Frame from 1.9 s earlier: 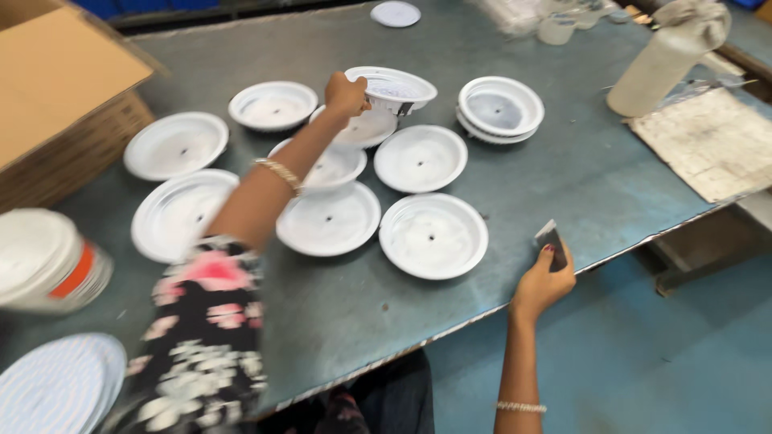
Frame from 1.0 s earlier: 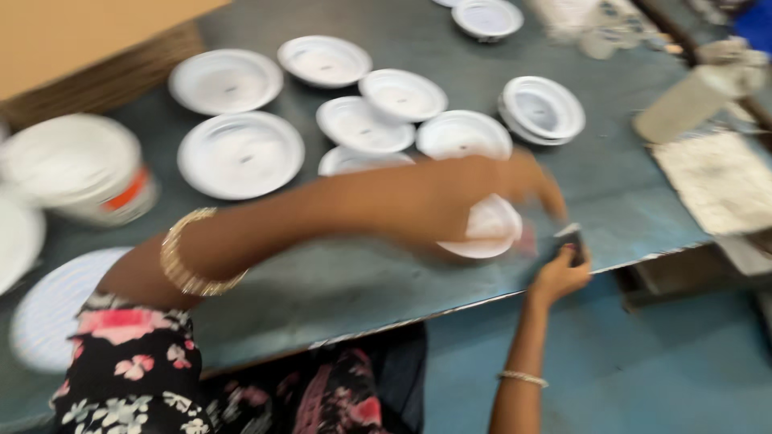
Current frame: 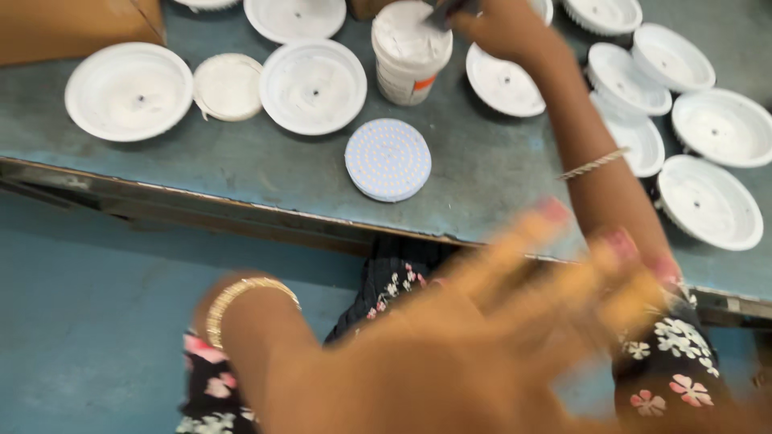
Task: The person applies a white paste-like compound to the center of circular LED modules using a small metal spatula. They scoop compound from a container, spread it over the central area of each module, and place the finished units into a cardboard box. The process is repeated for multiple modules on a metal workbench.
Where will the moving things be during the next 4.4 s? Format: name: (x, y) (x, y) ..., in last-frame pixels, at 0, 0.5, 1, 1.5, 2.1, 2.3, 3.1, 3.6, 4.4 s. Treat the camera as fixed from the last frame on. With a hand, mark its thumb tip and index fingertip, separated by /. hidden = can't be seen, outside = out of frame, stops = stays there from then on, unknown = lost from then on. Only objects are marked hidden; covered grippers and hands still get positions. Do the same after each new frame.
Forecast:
small metal spatula: (444, 12) (411, 45) (419, 5) (435, 9) (411, 34) (416, 27) (414, 23) (414, 15) (415, 27)
round LED board with metal back: (387, 158) (387, 158) (387, 158) (390, 149) (331, 121) (327, 119) (329, 111) (320, 116) (336, 108)
left hand: (542, 377)/(599, 334) (325, 151)/(312, 132) (433, 187)/(390, 116) (427, 165)/(381, 106) (340, 107)/(316, 81) (326, 105)/(311, 82) (309, 97)/(314, 80) (294, 101)/(303, 88) (291, 98)/(333, 76)
right hand: (448, 28)/(440, 17) (418, 52)/(400, 39) (419, 14)/outside (436, 9)/outside (407, 41)/(401, 21) (410, 28)/(408, 3) (408, 27)/outside (411, 10)/outside (422, 21)/(430, 4)

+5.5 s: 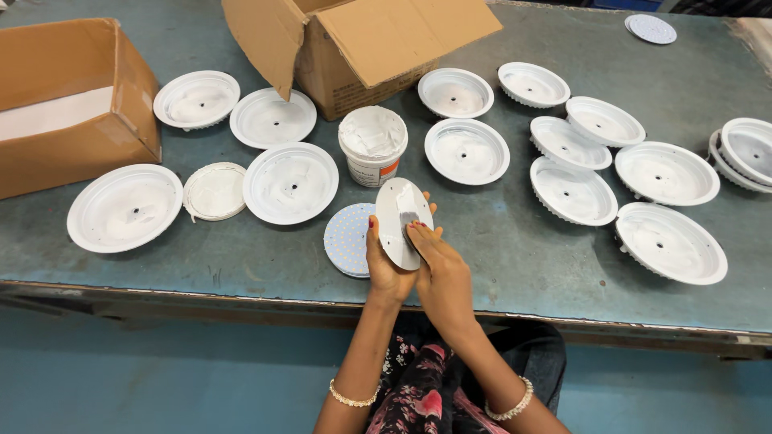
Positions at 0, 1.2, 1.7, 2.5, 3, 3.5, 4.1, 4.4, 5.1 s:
small metal spatula: (410, 219) (474, 252) (469, 241) (485, 257) (495, 266) (498, 288) (490, 251) (489, 293) (498, 312)
round LED board with metal back: (404, 223) (450, 235) (452, 241) (451, 251) (457, 248) (469, 242) (462, 249) (463, 249) (467, 259)
left hand: (366, 219)/(404, 190) (433, 223)/(454, 208) (425, 222)/(455, 216) (413, 222)/(457, 217) (424, 229)/(463, 217) (475, 256)/(459, 206) (437, 241)/(464, 212) (438, 245)/(459, 216) (427, 231)/(480, 229)
right hand: (423, 258)/(411, 228) (469, 253)/(465, 233) (471, 243)/(461, 224) (488, 263)/(475, 241) (493, 269)/(488, 250) (487, 289)/(487, 276) (493, 257)/(487, 239) (487, 293)/(480, 273) (497, 309)/(481, 289)

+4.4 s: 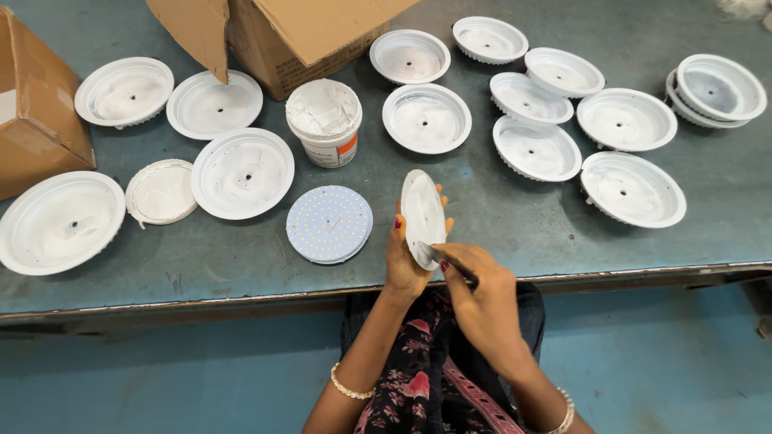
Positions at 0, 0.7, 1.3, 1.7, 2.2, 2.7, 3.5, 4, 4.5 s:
small metal spatula: (450, 263) (459, 281) (484, 239) (468, 246) (461, 265) (546, 207) (528, 199) (532, 205) (532, 211)
round LED board with metal back: (423, 219) (427, 230) (434, 233) (425, 237) (416, 223) (407, 129) (427, 107) (439, 118) (611, 41)
white round lamp housing: (426, 118) (426, 118) (426, 118) (426, 118) (426, 118) (426, 118) (427, 106) (441, 116) (619, 39)
left hand: (395, 219)/(417, 185) (381, 205)/(438, 196) (387, 201)/(449, 198) (381, 203)/(433, 200) (364, 196)/(428, 183) (394, 113)/(413, 100) (422, 129)/(376, 109) (411, 128)/(402, 122) (591, 32)/(574, 37)
right hand: (448, 263)/(438, 243) (459, 278)/(440, 260) (487, 243)/(462, 231) (474, 250)/(449, 230) (465, 270)/(448, 246) (538, 210)/(537, 194) (528, 204)/(523, 191) (530, 209)/(525, 195) (531, 215)/(524, 205)

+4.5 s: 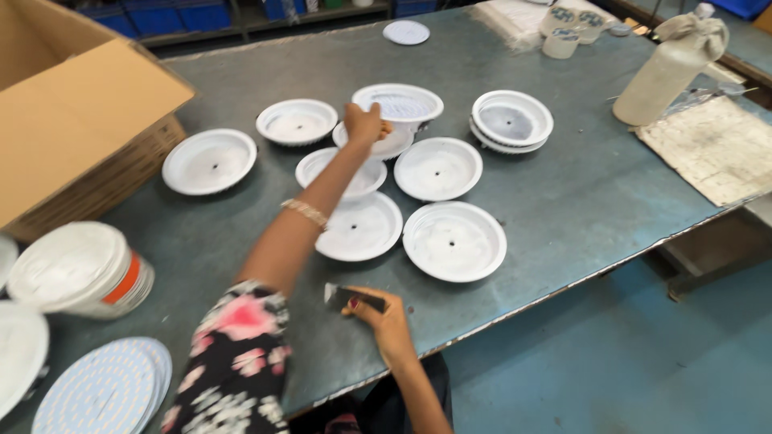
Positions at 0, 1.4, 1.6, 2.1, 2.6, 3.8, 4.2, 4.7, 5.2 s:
small metal spatula: (355, 299) (346, 292) (347, 295) (344, 300) (323, 293) (38, 235) (13, 247) outside outside
round LED board with metal back: (398, 106) (427, 71) stops
white round lamp housing: (398, 105) (428, 70) stops
white round lamp housing: (210, 162) (199, 168) (210, 191) (239, 270) stops
round LED board with metal back: (94, 395) (94, 395) (94, 395) (94, 395) (94, 395) outside outside outside outside
left hand: (376, 102)/(366, 108) (262, 204)/(220, 186) (266, 231)/(227, 213) (26, 408)/(111, 363) (35, 409)/(6, 395) outside outside outside outside
right hand: (353, 305)/(347, 293) (345, 298)/(343, 292) (346, 302)/(343, 294) (341, 307)/(341, 295) (320, 298)/(317, 288) (46, 235)/(42, 233) (19, 248)/(16, 241) outside (4, 275)/outside

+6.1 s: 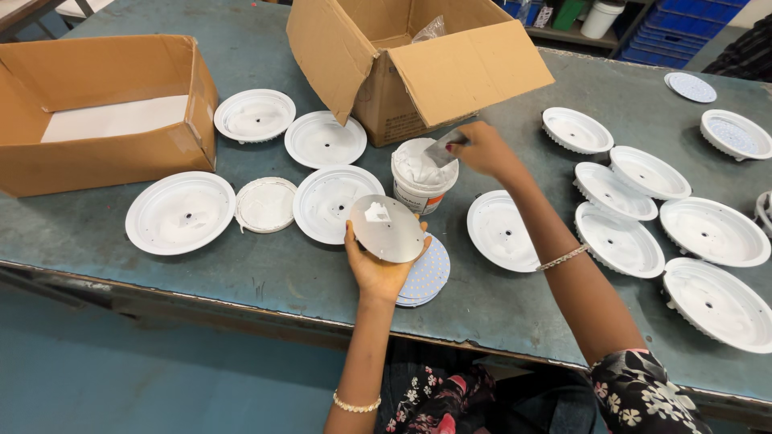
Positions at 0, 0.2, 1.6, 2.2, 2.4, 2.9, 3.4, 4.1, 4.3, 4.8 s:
small metal spatula: (445, 147) (456, 145) (486, 258) (482, 250) (479, 269) (483, 295) (464, 300) (407, 163) (421, 159) (452, 149)
round LED board with metal back: (387, 228) (394, 224) (466, 272) (464, 275) (462, 272) (462, 270) (429, 257) (384, 251) (380, 251) (394, 245)
left hand: (346, 224)/(386, 204) (354, 218)/(395, 200) (448, 277)/(447, 232) (440, 272)/(449, 245) (433, 262)/(452, 249) (412, 246)/(452, 238) (375, 238)/(419, 223) (342, 241)/(385, 229) (338, 242)/(380, 227) (350, 235)/(392, 219)
right hand: (450, 149)/(452, 144) (458, 147)/(456, 145) (478, 264)/(470, 246) (475, 257)/(471, 243) (474, 271)/(468, 252) (484, 312)/(471, 291) (474, 303)/(455, 284) (423, 167)/(419, 161) (431, 163)/(427, 153) (451, 154)/(448, 146)

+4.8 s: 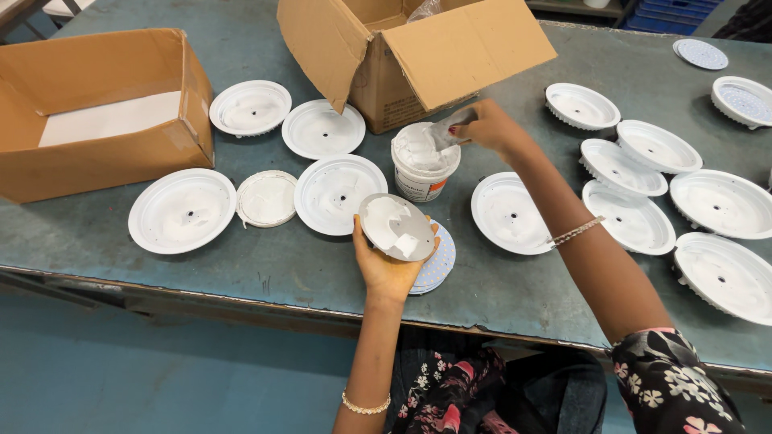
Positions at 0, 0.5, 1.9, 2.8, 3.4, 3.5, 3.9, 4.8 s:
small metal spatula: (452, 128) (442, 191) (417, 135) (474, 127) (476, 130) (477, 131) (478, 129) (421, 256)
round LED board with metal back: (397, 227) (406, 224) (403, 246) (404, 225) (408, 224) (408, 225) (406, 226) (397, 242)
left hand: (353, 220)/(394, 202) (361, 218)/(408, 196) (359, 244)/(400, 217) (364, 221)/(405, 202) (367, 218)/(409, 200) (367, 218)/(409, 200) (366, 220)/(408, 201) (364, 248)/(392, 217)
right hand: (452, 133)/(449, 126) (451, 201)/(436, 183) (428, 140)/(427, 135) (476, 129)/(475, 128) (478, 132)/(478, 132) (478, 132)/(477, 132) (479, 131)/(480, 133) (436, 285)/(425, 254)

